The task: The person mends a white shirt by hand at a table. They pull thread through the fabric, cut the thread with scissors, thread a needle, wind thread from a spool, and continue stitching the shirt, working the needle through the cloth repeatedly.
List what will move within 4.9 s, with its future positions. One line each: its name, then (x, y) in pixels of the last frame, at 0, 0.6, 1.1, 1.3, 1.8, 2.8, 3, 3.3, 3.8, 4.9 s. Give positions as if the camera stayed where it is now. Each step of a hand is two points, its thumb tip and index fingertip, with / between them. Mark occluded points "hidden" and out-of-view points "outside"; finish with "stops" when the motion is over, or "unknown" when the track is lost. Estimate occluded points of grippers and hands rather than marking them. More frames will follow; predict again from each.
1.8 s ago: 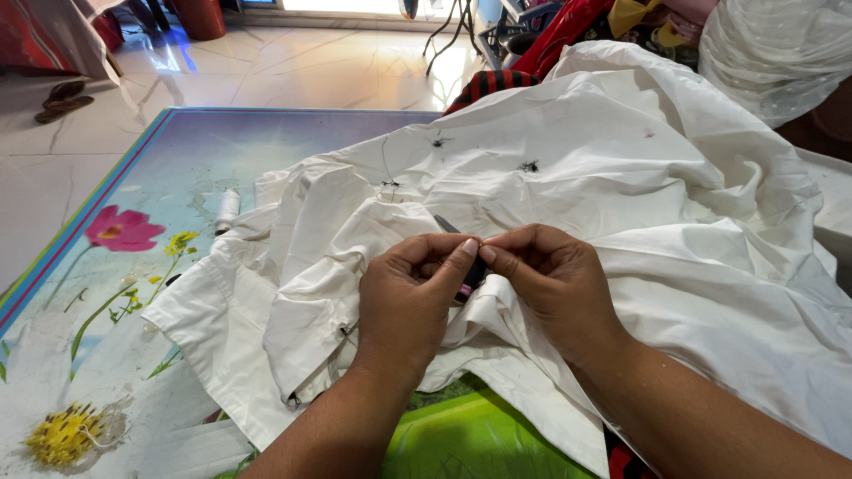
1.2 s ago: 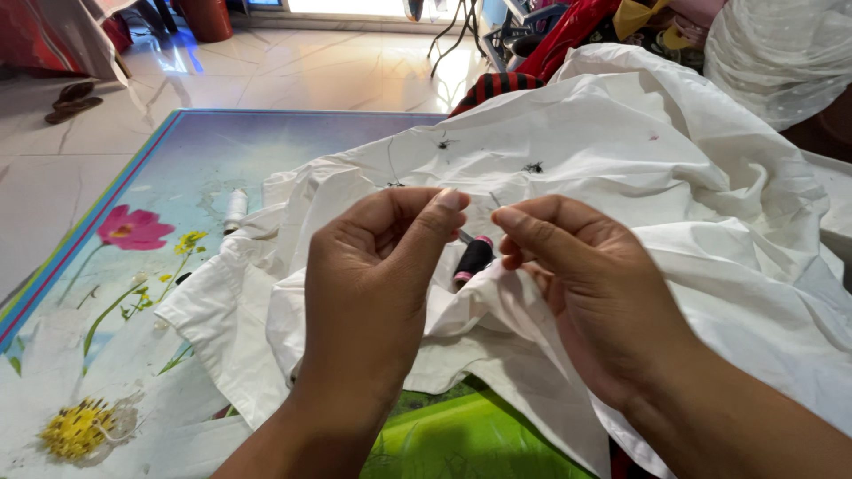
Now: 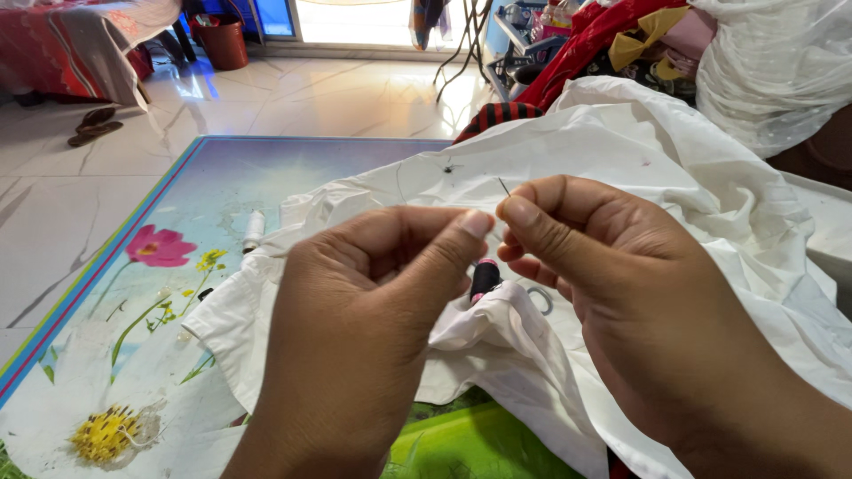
sewing needle: (505, 189) (497, 195) (502, 193) (504, 194) (506, 192) (505, 195) (507, 195) (510, 198) (513, 200) (521, 193)
left hand: (477, 228)/(488, 236) (467, 194)/(482, 199) (473, 194)/(493, 196) (479, 194)/(494, 196) (483, 196)/(498, 195) (482, 194)/(497, 196) (485, 195)/(499, 197) (488, 196)/(502, 194) (494, 196)/(507, 191) (500, 197)/(514, 176)
right hand: (528, 205)/(499, 229) (543, 208)/(506, 239) (547, 210)/(505, 235) (547, 211)/(506, 238) (547, 208)/(505, 242) (543, 215)/(495, 234) (544, 215)/(494, 236) (545, 215)/(496, 233) (545, 218)/(506, 228) (541, 224)/(536, 212)

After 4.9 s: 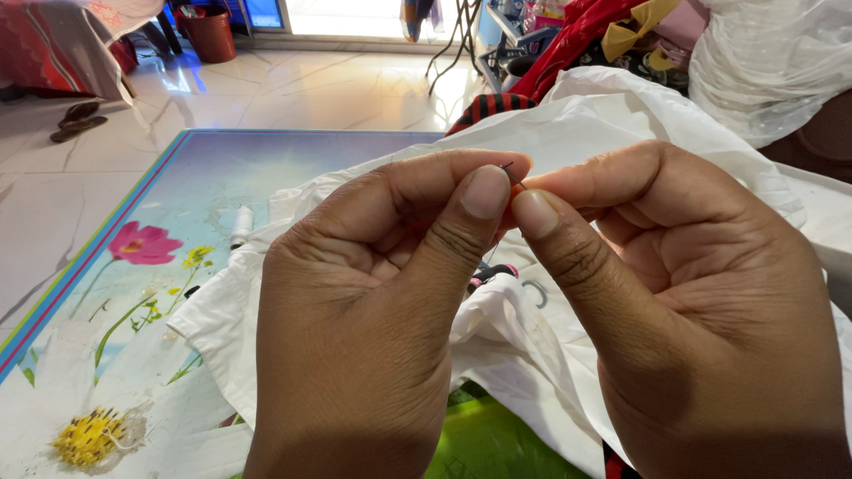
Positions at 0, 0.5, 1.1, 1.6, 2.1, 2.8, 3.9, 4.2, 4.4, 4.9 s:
sewing needle: (515, 184) (521, 171) (525, 168) (525, 170) (525, 174) (525, 179) (535, 188) (552, 192) (557, 193) (561, 200)
strand of black thread: (507, 166) (504, 162) (510, 161) (512, 164) (514, 164) (515, 167) (527, 177) (545, 183) (552, 183) (557, 186)
left hand: (493, 188)/(508, 166) (482, 182)/(506, 165) (490, 185)/(509, 164) (492, 185)/(513, 163) (498, 188)/(513, 166) (498, 188)/(512, 166) (515, 199)/(523, 176) (534, 202)/(544, 184) (543, 201)/(552, 184) (548, 203)/(558, 191)
right hand: (535, 216)/(531, 203) (542, 210)/(528, 203) (550, 210)/(534, 200) (551, 214)/(532, 199) (548, 216)/(533, 205) (549, 224)/(536, 210) (557, 224)/(548, 214) (574, 228)/(561, 218) (580, 228)/(569, 216) (582, 231)/(572, 225)

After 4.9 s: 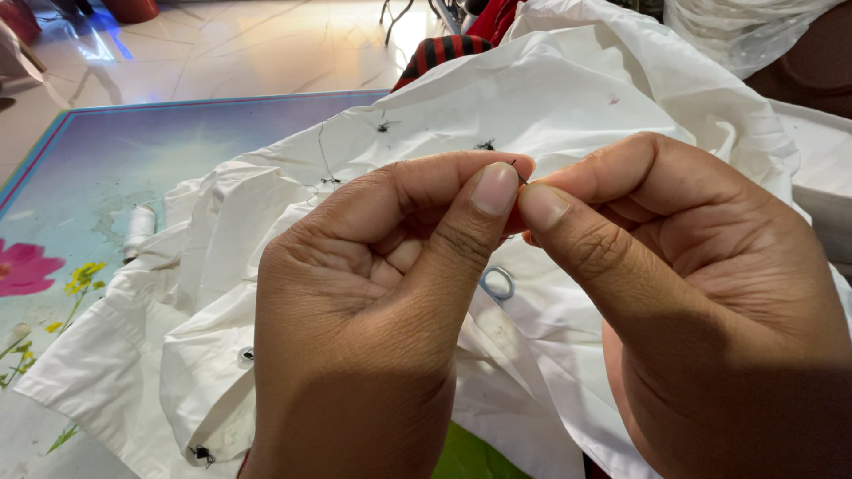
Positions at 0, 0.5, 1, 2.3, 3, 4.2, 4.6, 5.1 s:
sewing needle: (522, 177) (509, 178) hidden (462, 225) hidden (361, 186) (347, 192) (413, 158)
spool of black thread with pink ends: (425, 276) (425, 276) (425, 276) (425, 276) (425, 276) (425, 276) (425, 276) (461, 258)
strand of black thread: (514, 162) (503, 164) hidden (473, 168) (423, 252) (417, 257) (403, 264) (436, 233)
left hand: (502, 188)/(516, 167) (487, 181)/(502, 164) (481, 197)/(498, 191) (443, 200)/(458, 209) (390, 190)/(410, 191) (371, 211)/(390, 207) (370, 212)/(384, 207) (433, 191)/(447, 184)
right hand: (550, 215)/(538, 208) (541, 213)/(526, 211) (522, 209)/(515, 175) (601, 64)/(542, 96) (465, 246)/(440, 259) (461, 267)/(460, 292) (475, 295)/(474, 324) (434, 312)/(439, 323)

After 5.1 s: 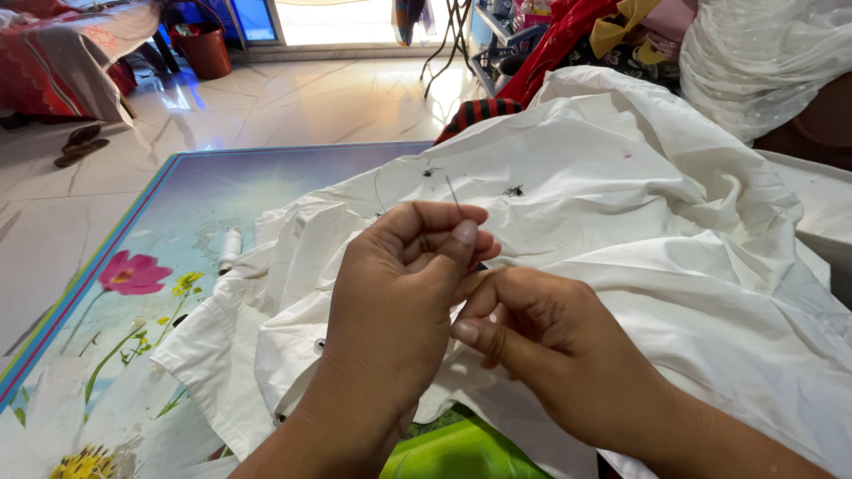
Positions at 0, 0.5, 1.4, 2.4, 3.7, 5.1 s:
sewing needle: (454, 197) (427, 172) (245, 195) (137, 204) (111, 227) hidden
spool of black thread with pink ends: (491, 280) (509, 275) hidden (533, 248) (551, 250) hidden
strand of black thread: (470, 260) (498, 236) (414, 227) (372, 240) (347, 283) (392, 256)
left hand: (469, 224)/(481, 219) (448, 199)/(464, 192) (270, 201)/(277, 193) (165, 208)/(158, 198) (129, 226)/(125, 216) (502, 255)/(491, 261)
right hand: (466, 329)/(470, 339) (503, 280)/(509, 297) (511, 289)/(522, 309) (533, 265)/(535, 280) (503, 284)/(515, 274) (521, 265)/(517, 261)

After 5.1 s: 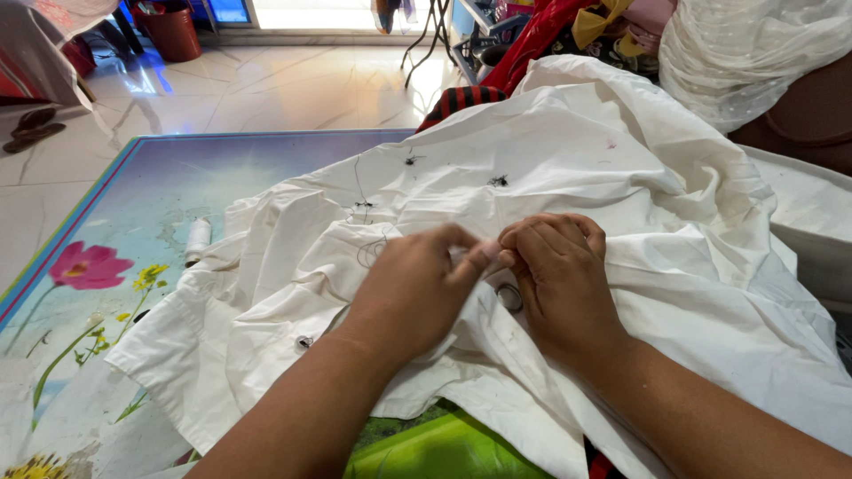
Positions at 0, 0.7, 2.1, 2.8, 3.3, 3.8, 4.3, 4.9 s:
spool of black thread with pink ends: hidden (523, 233) (489, 260) stops
metal scissors: (499, 287) (499, 287) (527, 335) (474, 269) (472, 275) (489, 228) (519, 203) (507, 200)
strand of black thread: (373, 247) (361, 254) (359, 252) (360, 255) (360, 253) (358, 254) (357, 258) (361, 268)
left hand: (485, 246)/(474, 253) (314, 200)/(318, 235) (313, 216)/(342, 237) (304, 215)/(328, 242) (304, 215)/(326, 244) (308, 215)/(332, 247) (319, 215)/(342, 247) (342, 218)/(366, 253)
right hand: (505, 256)/(501, 252) (499, 274)/(500, 253) (507, 340)/(502, 342) (500, 255)/(477, 318) (489, 273)/(486, 321) (489, 268)/(524, 251) (542, 248)/(557, 243) (535, 255)/(554, 230)

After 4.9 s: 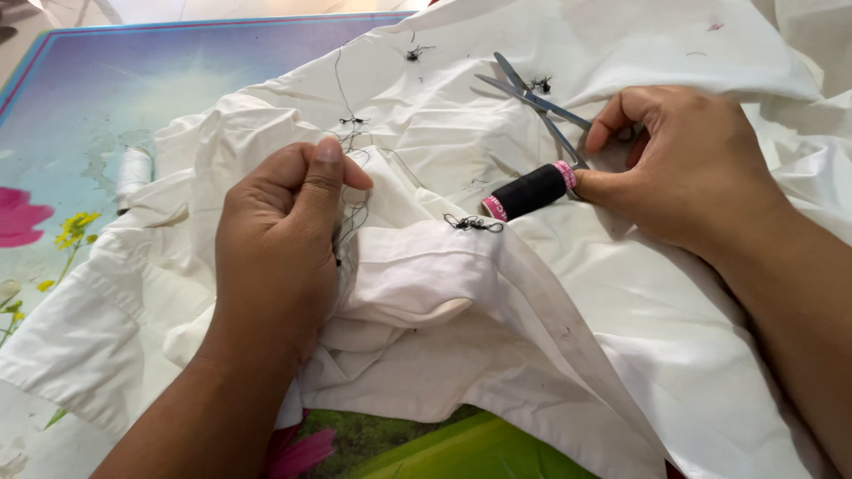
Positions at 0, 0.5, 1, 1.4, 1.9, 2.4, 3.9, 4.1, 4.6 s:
strand of black thread: (357, 210) (400, 181) (460, 139) (463, 106) (466, 119) (467, 132) (516, 174) stops
left hand: (328, 144)/(362, 190) (385, 141)/(416, 196) (413, 123)/(433, 195) (374, 99)/(399, 166) (390, 114)/(419, 173) (383, 127)/(402, 171) (503, 167)/(498, 185) stops
right hand: (575, 185)/(602, 153) (552, 137)/(538, 107) (510, 160)/(494, 168) (578, 104)/(547, 128) (577, 107)/(552, 127) (569, 125)/(548, 144) (535, 175)/(528, 187) (534, 180)/(526, 185) (536, 173)/(529, 172)

